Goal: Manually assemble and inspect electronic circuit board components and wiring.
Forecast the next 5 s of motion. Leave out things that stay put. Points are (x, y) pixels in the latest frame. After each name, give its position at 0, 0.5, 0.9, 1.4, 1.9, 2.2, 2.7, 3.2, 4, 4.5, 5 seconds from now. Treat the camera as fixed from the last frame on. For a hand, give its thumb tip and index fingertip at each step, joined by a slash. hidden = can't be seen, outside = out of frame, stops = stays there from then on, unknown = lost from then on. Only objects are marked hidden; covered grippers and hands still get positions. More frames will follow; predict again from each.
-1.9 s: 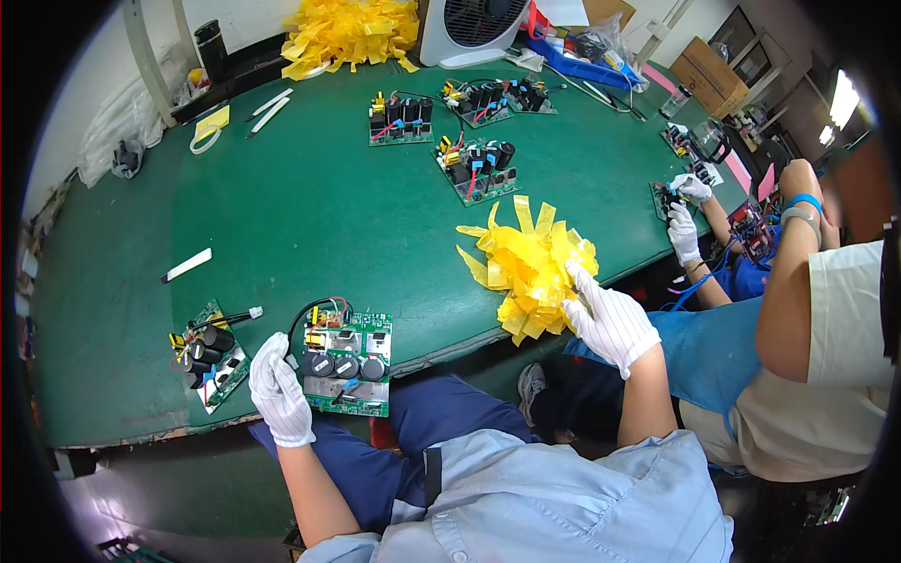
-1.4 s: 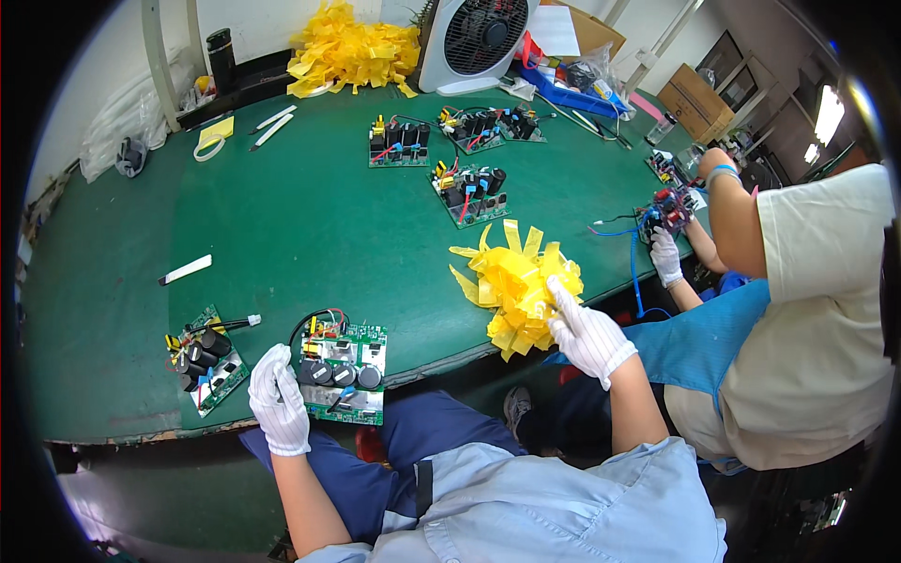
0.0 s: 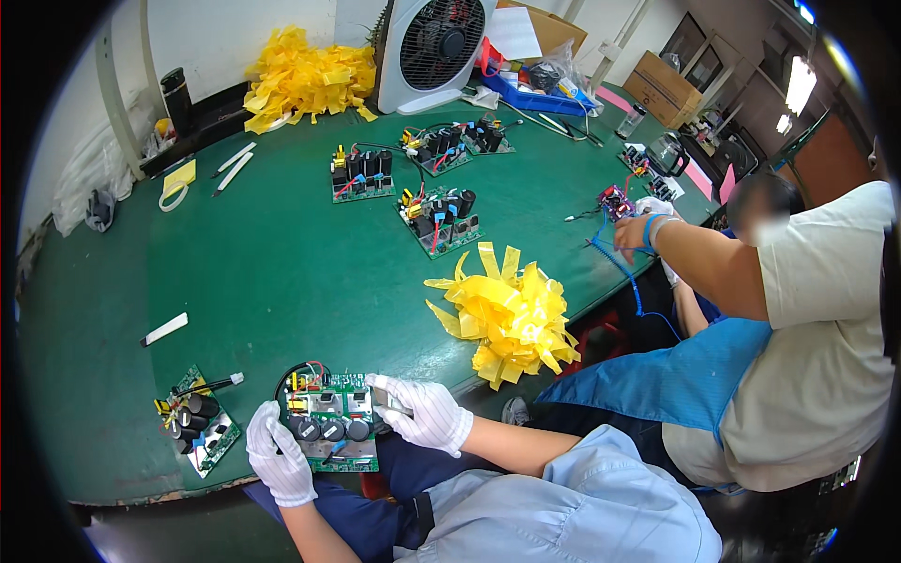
green circuit board with capacitors: (331, 421) (331, 422) (331, 421) (330, 422) (331, 422) (326, 424) (337, 417) (333, 410) (512, 170) (507, 183) (523, 179)
small metal blade tool: (386, 400) (385, 400) (386, 402) (386, 403) (386, 403) (381, 404) (356, 415) hidden hidden hidden hidden
right hand: (381, 411)/(371, 378) (380, 411)/(372, 379) (379, 411)/(371, 381) (378, 412)/(370, 382) (376, 412)/(369, 384) (372, 413)/(363, 385) (347, 442)/(338, 393) (354, 423)/(356, 400) (528, 173)/(545, 175) (521, 184)/(529, 188) (538, 228)/(535, 182)

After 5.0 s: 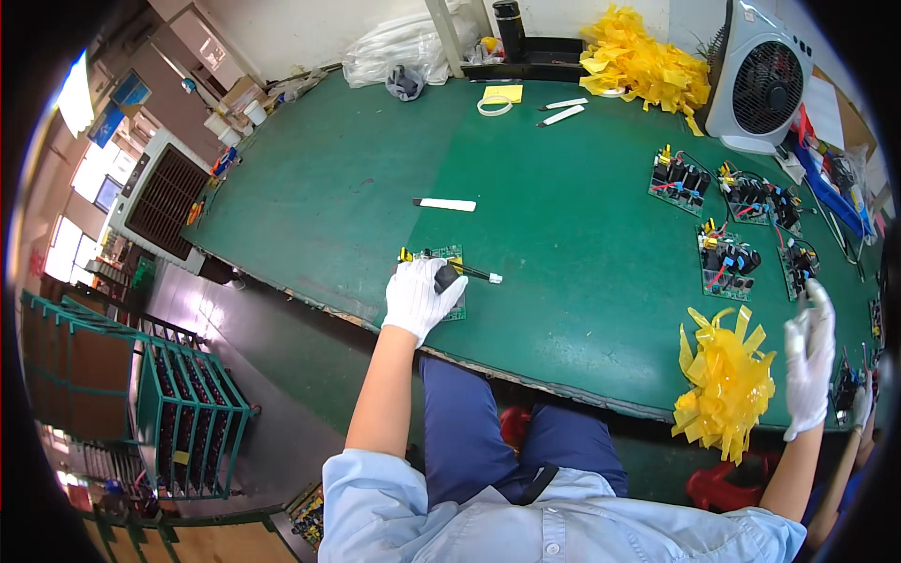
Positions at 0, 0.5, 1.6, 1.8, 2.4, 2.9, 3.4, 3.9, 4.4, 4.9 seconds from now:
green circuit board with capacitors: (439, 280) (543, 339) (552, 358) (541, 358) (541, 357) (532, 359) (533, 357) (529, 362) (551, 362) (553, 364)
small metal blade tool: hidden (655, 410) hidden hidden (579, 373) stops
strip of yellow tape: hidden (568, 321) (568, 344) (561, 344) (566, 350) (554, 351) (557, 346) (559, 354) (567, 347) (569, 347)
left hand: (460, 279)/(440, 264) (564, 353)/(543, 332) (555, 338)/(551, 326) (557, 326)/(565, 299) (553, 341)/(564, 317) (535, 343)/(544, 322) (550, 333)/(548, 319) (575, 345)/(567, 339) (565, 310)/(575, 297) (570, 313)/(580, 301)
right hand: (792, 323)/(809, 281) (637, 423)/(653, 380) (610, 294)/(606, 271) (614, 349)/(622, 316) (590, 390)/(595, 369) (587, 395)/(587, 369) (589, 393)/(589, 368) (586, 395)/(585, 371) (587, 391)/(588, 368) (584, 388)/(588, 361)

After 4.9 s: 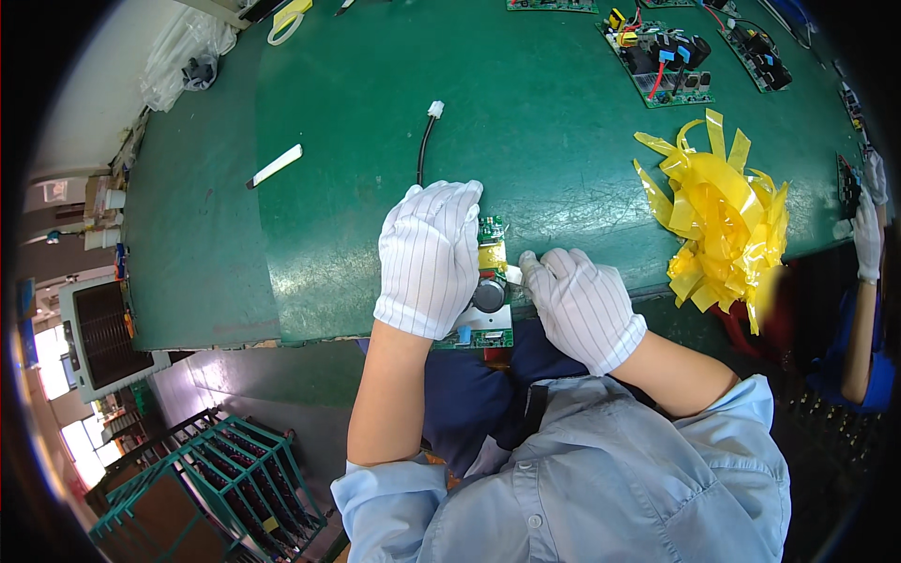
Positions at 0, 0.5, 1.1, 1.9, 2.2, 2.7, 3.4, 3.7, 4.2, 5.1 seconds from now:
green circuit board with capacitors: (481, 287) (486, 280) (497, 271) (452, 286) (452, 286) (452, 286) (449, 268) (541, 242) (810, 176) (815, 182)
small metal blade tool: (514, 274) hidden hidden hidden hidden (742, 331) (514, 308) hidden hidden hidden
strip of yellow tape: (491, 256) (494, 245) (569, 216) (748, 156) (745, 243) hidden hidden hidden hidden hidden
left hand: (469, 213)/(476, 189) (461, 209)/(453, 180) (460, 191)/(445, 165) (369, 256)/(339, 224) (346, 246)/(351, 212) (348, 244)/(370, 216) (337, 250)/(367, 220) (344, 250)/(370, 225) (370, 246)/(380, 230) (391, 245)/(407, 234)
right hand: (540, 290)/(529, 254) (533, 277)/(498, 243) (521, 253)/(510, 239) (773, 260)/(764, 197) (766, 294)/(762, 251) (723, 350)/(753, 271) (511, 305)/(485, 260) (616, 283)/(599, 235) (818, 205)/(829, 198) outside

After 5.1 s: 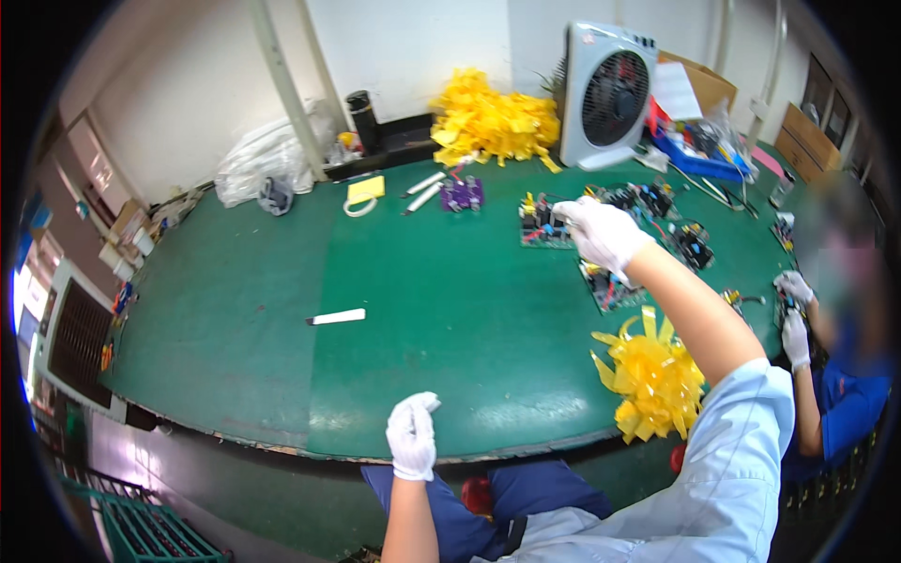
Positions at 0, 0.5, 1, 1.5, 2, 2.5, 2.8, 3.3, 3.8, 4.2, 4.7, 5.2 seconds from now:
purple circuit board with wires: (460, 194) (469, 195) (431, 256) (440, 435) (447, 449) (456, 461) (445, 483) (453, 482) (454, 485) (453, 484) (458, 479) (475, 458)
small metal blade tool: hidden hidden (473, 225) (491, 395) (501, 407) hidden hidden hidden hidden hidden hidden hidden
left hand: (416, 404)/(428, 400) (429, 412)/(439, 409) (422, 397)/(380, 379) (438, 454)/(378, 438) (436, 473)/(387, 455) (440, 490)/(406, 451) (406, 500)/(391, 453) (434, 509)/(400, 465) (436, 503)/(403, 471) (443, 506)/(406, 473) (441, 504)/(410, 468) (441, 496)/(428, 453)
right hand: (570, 223)/(558, 211) (481, 185)/(484, 169) (450, 250)/(453, 251) (466, 424)/(477, 421) (480, 437)/(489, 437) (494, 454)/(469, 451) (491, 483)/(473, 485) (485, 476)/(489, 477) (482, 481)/(484, 480) (482, 482)/(484, 481) (487, 474)/(492, 472) (514, 443)/(509, 435)

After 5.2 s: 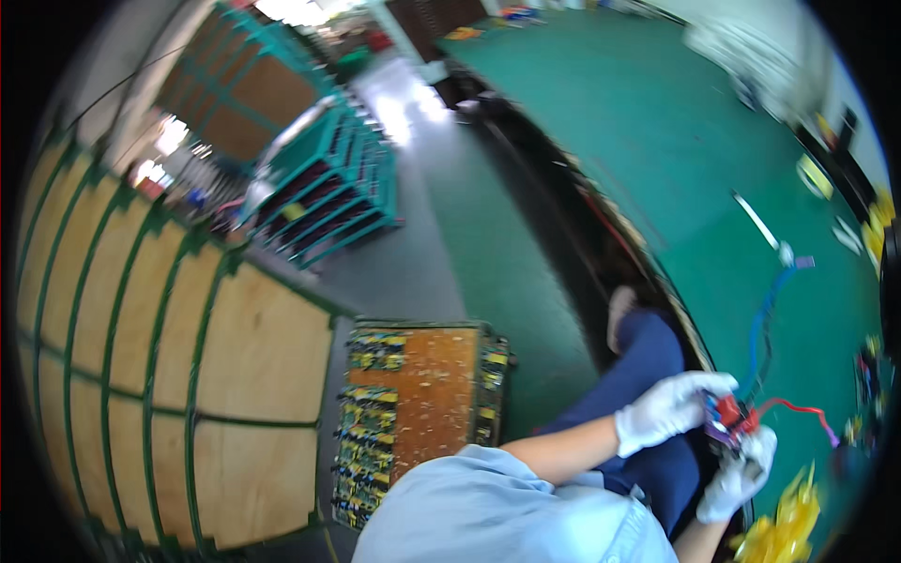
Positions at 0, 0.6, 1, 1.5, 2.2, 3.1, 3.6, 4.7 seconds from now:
purple circuit board with wires: (729, 421) (692, 395) (693, 408) (687, 411) (689, 413) (642, 455) (641, 459) (639, 465)
small metal blade tool: hidden hidden (744, 438) (739, 441) (737, 441) (703, 476) (680, 472) (695, 473)
left hand: (701, 413)/(724, 378) (685, 407)/(710, 363) (682, 410)/(696, 370) (650, 372)/(668, 380) (653, 363)/(668, 385) (635, 376)/(669, 425) (649, 438)/(667, 427) (623, 445)/(650, 406)
right hand: (739, 446)/(741, 438) (714, 415)/(713, 409) (713, 437)/(718, 424) (704, 445)/(711, 434) (710, 446)/(712, 435) (693, 483)/(713, 444) (675, 485)/(693, 448) (680, 479)/(702, 427)

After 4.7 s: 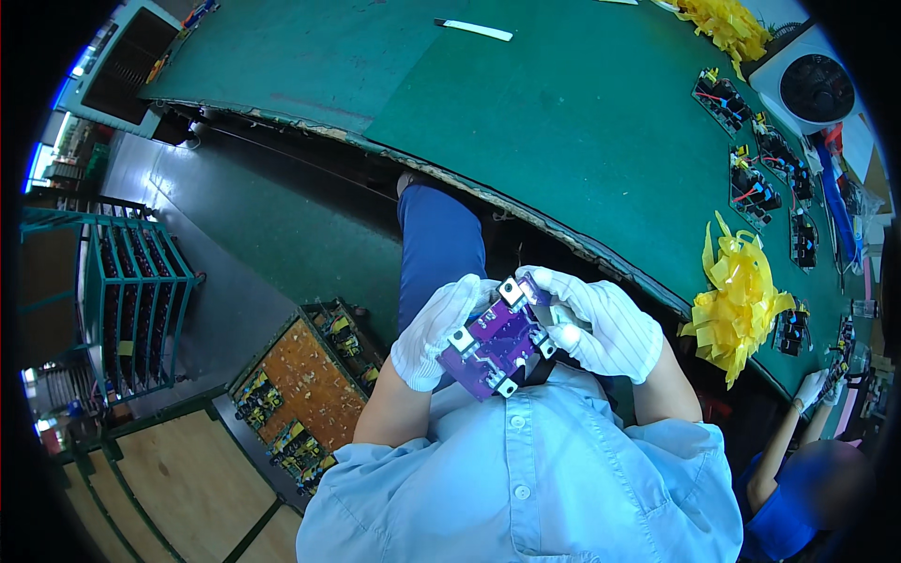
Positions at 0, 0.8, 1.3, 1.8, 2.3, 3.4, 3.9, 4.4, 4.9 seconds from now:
purple circuit board with wires: (496, 342) (486, 332) (488, 334) (488, 329) (481, 312) (494, 307) (515, 281) (474, 261) (470, 266)
small metal blade tool: (558, 318) (573, 296) (552, 288) (553, 283) (543, 274) hidden hidden (546, 289) (562, 295)
left hand: (475, 328)/(472, 274) (432, 258)/(492, 265) (475, 319)/(482, 275) (459, 275)/(487, 274) (449, 264)/(484, 271) (386, 269)/(510, 241) (343, 268)/(422, 203) (382, 255)/(461, 220) (367, 261)/(475, 216)
right hand: (543, 335)/(531, 265) (570, 287)/(546, 286) (546, 284)/(537, 274) (550, 281)/(539, 271) (548, 277)/(535, 261) (520, 298)/(522, 291) (538, 285)/(540, 271) (514, 297)/(513, 239) (523, 314)/(545, 234)

